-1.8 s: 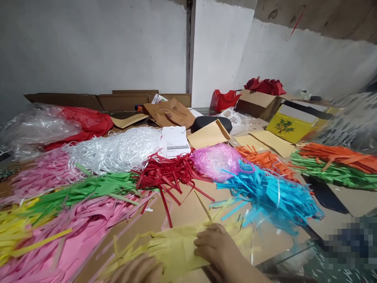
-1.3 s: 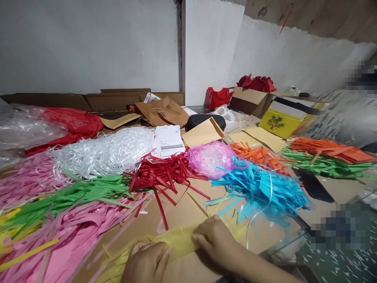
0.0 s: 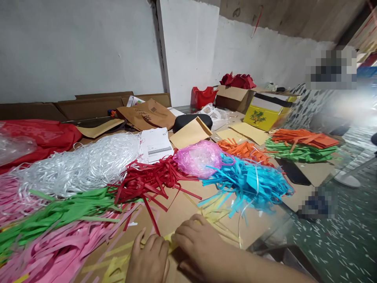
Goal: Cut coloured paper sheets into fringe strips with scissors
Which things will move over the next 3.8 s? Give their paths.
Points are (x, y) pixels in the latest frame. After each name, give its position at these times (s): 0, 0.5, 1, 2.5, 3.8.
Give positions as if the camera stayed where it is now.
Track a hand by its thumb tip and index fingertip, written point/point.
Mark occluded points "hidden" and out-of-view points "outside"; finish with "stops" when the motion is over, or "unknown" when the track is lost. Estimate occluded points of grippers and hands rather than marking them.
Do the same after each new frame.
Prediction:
yellow fringed paper sheet: (171, 242) (172, 240) (173, 239) (178, 235) (174, 244)
left hand: (160, 253)/(168, 250) (161, 240)/(158, 253) (157, 250)/(166, 244) (160, 249)/(171, 246) (159, 252)/(156, 259)
right hand: (182, 253)/(177, 239) (184, 227)/(189, 230) (184, 236)/(184, 230) (187, 232)/(188, 229) (185, 232)/(188, 232)

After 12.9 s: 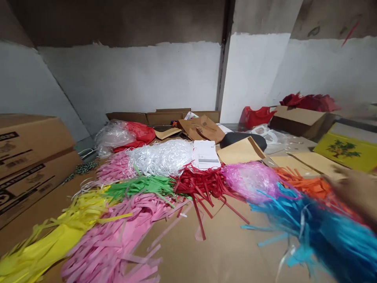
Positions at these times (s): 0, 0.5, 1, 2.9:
green fringed paper sheet: hidden (135, 188) (133, 185) (162, 176)
left hand: (172, 279)/(176, 264) (141, 221)/(145, 208) (136, 200)/(139, 197) (172, 182)/(178, 177)
right hand: (299, 171)/(301, 174) (152, 190)/(152, 187) (152, 184)/(152, 186) (161, 217)/(166, 200)

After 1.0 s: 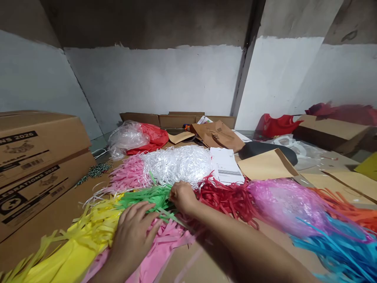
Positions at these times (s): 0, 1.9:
green fringed paper sheet: (152, 198) (199, 200)
left hand: (157, 220)/(160, 215) (213, 209)/(214, 199)
right hand: (171, 197)/(172, 200) (203, 261)/(206, 233)

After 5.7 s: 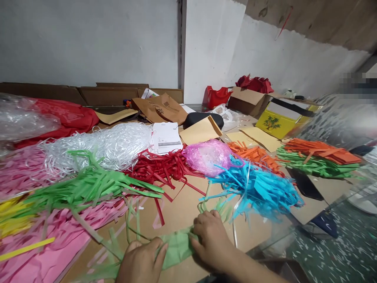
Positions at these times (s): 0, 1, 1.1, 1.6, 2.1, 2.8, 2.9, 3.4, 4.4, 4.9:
green fringed paper sheet: (177, 247) (179, 240) (180, 237) (175, 237) (177, 235) (176, 234) (173, 234) (174, 240) (170, 241) (175, 242)
left hand: (160, 241)/(160, 252) (173, 255)/(174, 242) (175, 252)/(174, 242) (159, 244)/(161, 247) (159, 239)/(166, 238) (169, 236)/(171, 236) (169, 239)/(170, 237) (155, 246)/(156, 251) (163, 251)/(168, 244) unknown
right hand: (192, 236)/(198, 242) (196, 242)/(194, 244) (193, 238)/(191, 236) (191, 229)/(195, 233) (188, 231)/(190, 225) (181, 235)/(178, 227) (180, 238)/(179, 236) (190, 229)/(192, 231) (177, 240)/(181, 242) (190, 234)/(192, 233)

